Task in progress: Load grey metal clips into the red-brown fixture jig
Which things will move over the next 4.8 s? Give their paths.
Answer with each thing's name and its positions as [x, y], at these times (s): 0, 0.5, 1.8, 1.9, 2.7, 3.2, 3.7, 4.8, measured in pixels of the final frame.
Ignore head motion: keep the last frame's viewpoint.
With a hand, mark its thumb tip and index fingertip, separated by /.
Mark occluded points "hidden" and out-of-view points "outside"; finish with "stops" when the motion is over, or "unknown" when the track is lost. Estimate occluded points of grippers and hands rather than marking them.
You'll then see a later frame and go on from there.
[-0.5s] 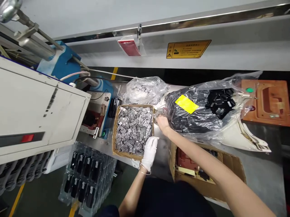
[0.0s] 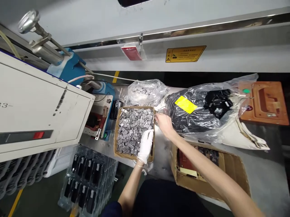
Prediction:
small metal spring: hidden [183, 166] [189, 179] [187, 176] [185, 180] [188, 187] [190, 176] [191, 167]
left hand: [151, 133]/[154, 132] [185, 170]/[180, 162] [188, 175]/[181, 185] [185, 172]/[177, 182] [178, 183]/[183, 177] [188, 183]/[178, 191] unknown
right hand: [156, 120]/[155, 119] [186, 168]/[177, 163] [193, 186]/[190, 180] [190, 184]/[188, 177] [188, 184]/[185, 184] [192, 188]/[189, 193] [199, 182]/[189, 182] [194, 170]/[189, 170]

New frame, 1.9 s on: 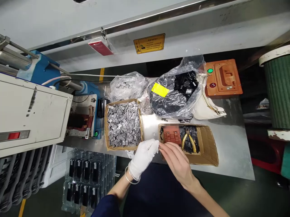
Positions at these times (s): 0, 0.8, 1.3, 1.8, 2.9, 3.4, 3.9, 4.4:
small metal spring: [159, 145] [158, 148] [159, 152] [159, 144] [163, 138] [178, 150] [170, 154] [176, 157]
left hand: [158, 142]/[153, 152] [152, 152]/[157, 147] [157, 148]/[153, 158] unknown
right hand: [162, 150]/[158, 144] [160, 150]/[158, 151] [161, 152]/[160, 156] [165, 145]/[160, 148] [164, 139]/[162, 141] [178, 151]/[177, 154] [173, 152]/[172, 160] [176, 158]/[178, 167]

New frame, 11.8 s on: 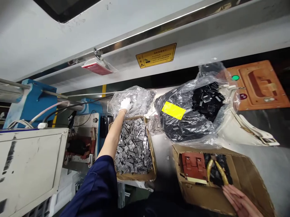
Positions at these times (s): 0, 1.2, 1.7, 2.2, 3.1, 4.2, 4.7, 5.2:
grey metal clip: hidden [204, 216] outside outside outside [200, 167] [199, 166] [202, 171]
left hand: [135, 102]/[132, 100] [210, 202]/outside unknown
right hand: [232, 194]/[226, 187] [214, 216]/[204, 207] outside/[218, 214] outside/[218, 196] outside [200, 163]/[196, 163] [195, 163]/[196, 160] [199, 166]/[199, 165]

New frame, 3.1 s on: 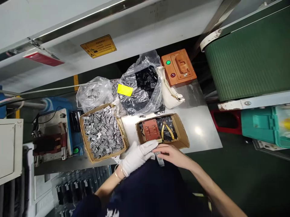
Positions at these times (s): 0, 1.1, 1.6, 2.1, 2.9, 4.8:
grey metal clip: [160, 160] [154, 130] [154, 130] [154, 131] [137, 175] hidden
grey metal clip: [153, 156] hidden hidden hidden [130, 183] hidden
left hand: [154, 154]/[158, 143] [146, 129]/[148, 129] [151, 129]/[148, 126] unknown
right hand: [157, 154]/[150, 153] [154, 127]/[152, 128] [152, 128]/[153, 127] [151, 128]/[152, 127] [134, 169]/[131, 157] unknown

